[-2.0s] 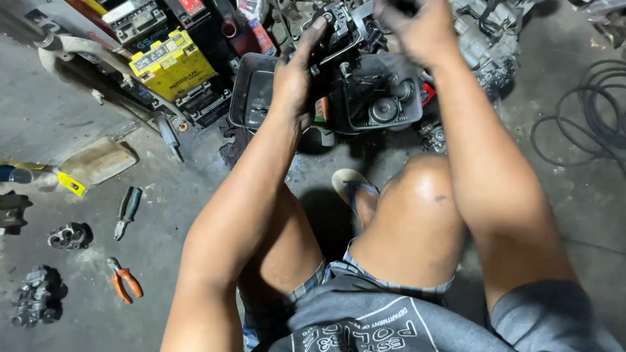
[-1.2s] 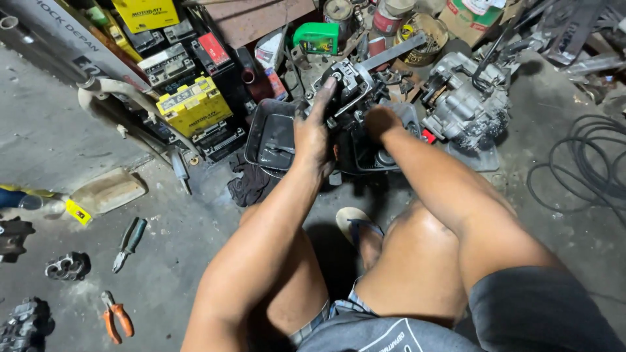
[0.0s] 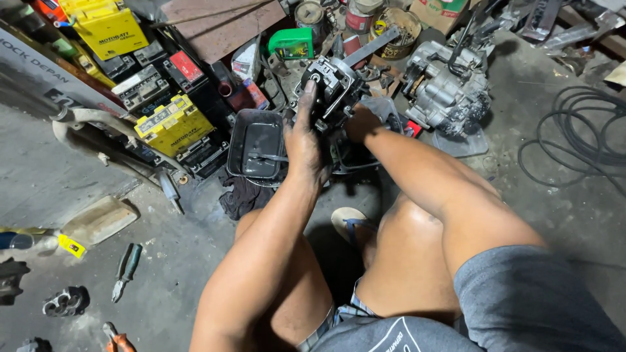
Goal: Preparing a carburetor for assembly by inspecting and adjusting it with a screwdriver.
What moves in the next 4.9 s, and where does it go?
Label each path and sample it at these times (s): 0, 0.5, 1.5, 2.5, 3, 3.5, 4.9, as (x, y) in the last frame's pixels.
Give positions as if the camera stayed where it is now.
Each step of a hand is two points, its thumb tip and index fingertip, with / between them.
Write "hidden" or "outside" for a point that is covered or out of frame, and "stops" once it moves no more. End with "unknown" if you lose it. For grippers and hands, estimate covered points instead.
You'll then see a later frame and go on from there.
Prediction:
metal carburetor: (329, 90) (319, 88) (321, 92) (306, 86) (303, 89) (297, 95) (283, 101)
small screw: hidden hidden hidden hidden (331, 63) (319, 82) (301, 91)
left hand: (307, 83)/(294, 100) (298, 87)/(299, 96) (300, 92)/(316, 88) (285, 92)/(300, 83) (277, 93)/(294, 86) (282, 99)/(271, 104) (286, 101)/(255, 100)
right hand: (343, 117)/(347, 115) (349, 128)/(352, 126) (357, 120)/(361, 123) (346, 95)/(346, 87) (342, 71)/(342, 59) (322, 89)/(323, 77) (314, 96)/(308, 85)

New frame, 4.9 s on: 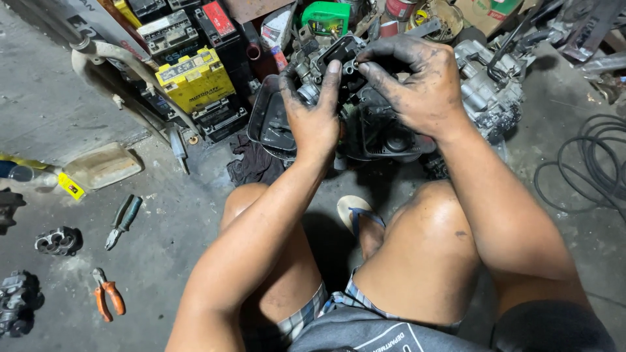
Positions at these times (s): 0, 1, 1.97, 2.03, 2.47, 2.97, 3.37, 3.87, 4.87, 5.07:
metal carburetor: (330, 72) (328, 72) (330, 74) (330, 74) (328, 76) (329, 76) (319, 74) (306, 72) (301, 84) (299, 84)
left hand: (337, 71)/(299, 66) (339, 72)/(292, 68) (338, 74)/(299, 72) (338, 73)/(297, 74) (340, 75)/(312, 67) (313, 76)/(303, 81) (298, 76)/(291, 80) (286, 74)/(279, 77) (302, 82)/(287, 80) (300, 82)/(279, 86)
right hand: (368, 71)/(366, 58) (368, 71)/(370, 58) (361, 67)/(370, 61) (368, 57)/(375, 53) (358, 61)/(373, 52) (382, 42)/(380, 36) (372, 118)/(370, 117) (389, 115)/(391, 117) (331, 76)/(324, 63) (326, 76)/(318, 63)

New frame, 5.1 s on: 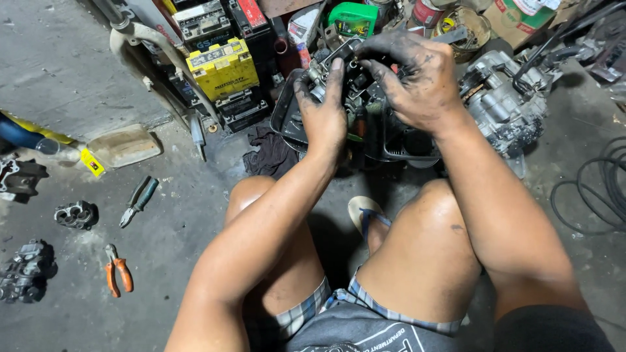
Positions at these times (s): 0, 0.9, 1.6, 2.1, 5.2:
metal carburetor: (335, 72) (340, 75) (329, 75) (329, 70) (311, 95)
orange and black screwdriver: (361, 124) (361, 124) (361, 124) (361, 124) (349, 39)
left hand: (338, 69)/(313, 73) (340, 71)/(318, 70) (331, 72)/(311, 70) (315, 66)/(286, 81) (302, 86)/(289, 92)
right hand: (367, 64)/(361, 50) (374, 67)/(360, 41) (348, 65)/(350, 51) (388, 109)/(378, 100) (366, 18)/outside

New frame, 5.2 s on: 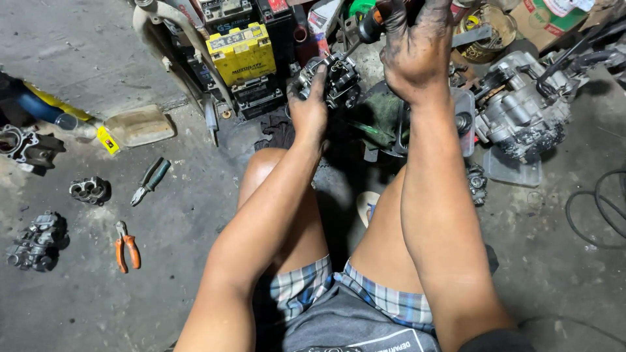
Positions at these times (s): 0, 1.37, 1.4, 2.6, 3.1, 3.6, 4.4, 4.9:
orange and black screwdriver: (372, 23) (378, 18) (377, 19) (410, 39) (415, 45) (416, 43) (414, 46) (409, 47)
left hand: (322, 71)/(308, 78) (323, 81)/(312, 81) (324, 81)/(313, 81) (324, 70)/(302, 69) (329, 70)/(303, 66) (320, 71)/(300, 68) (321, 68)/(299, 66) (320, 74)/(293, 70)
right hand: (390, 2)/outside (364, 15)/outside (364, 17)/outside (404, 31)/(439, 23) (414, 27)/(438, 28) (420, 22)/(447, 29) (414, 42)/(444, 20) (408, 42)/(445, 21)

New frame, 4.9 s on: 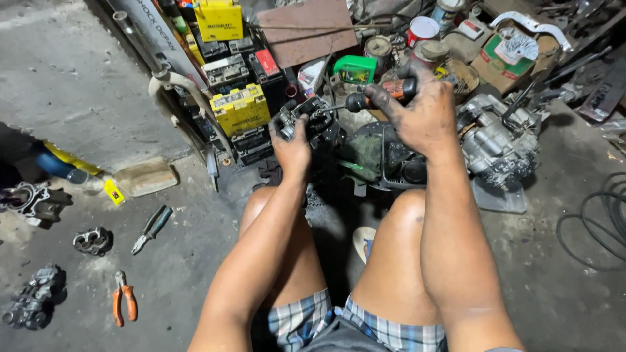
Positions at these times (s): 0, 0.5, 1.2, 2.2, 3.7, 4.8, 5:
metal carburetor: (304, 118) (302, 119) (298, 116) (297, 115) (296, 114) stops
left hand: (304, 119)/(281, 118) (300, 118)/(274, 120) (300, 117)/(274, 112) (301, 116)/(269, 116) (302, 116)/(272, 107) stops
right hand: (370, 93)/(398, 75) (372, 101)/(390, 77) (375, 102)/(389, 77) (378, 78)/(398, 73) (383, 80)/(406, 75) (381, 111)/(386, 79) (371, 113)/(381, 82)

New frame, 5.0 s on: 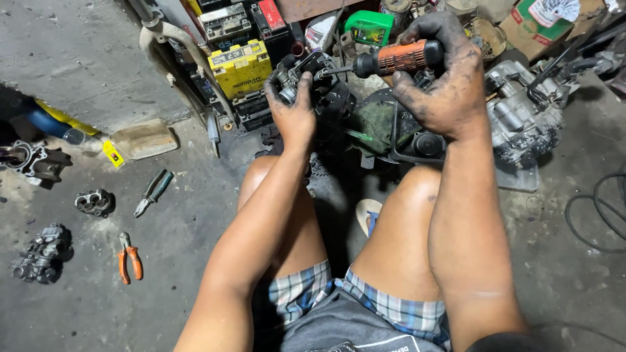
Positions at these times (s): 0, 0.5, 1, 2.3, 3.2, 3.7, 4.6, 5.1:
right hand: (393, 77)/(409, 39) (393, 77)/(406, 41) (398, 81)/(405, 43) (393, 68)/(417, 33) (399, 48)/(425, 38) (397, 60)/(420, 37) (394, 62)/(416, 47) (394, 51)/(419, 45)

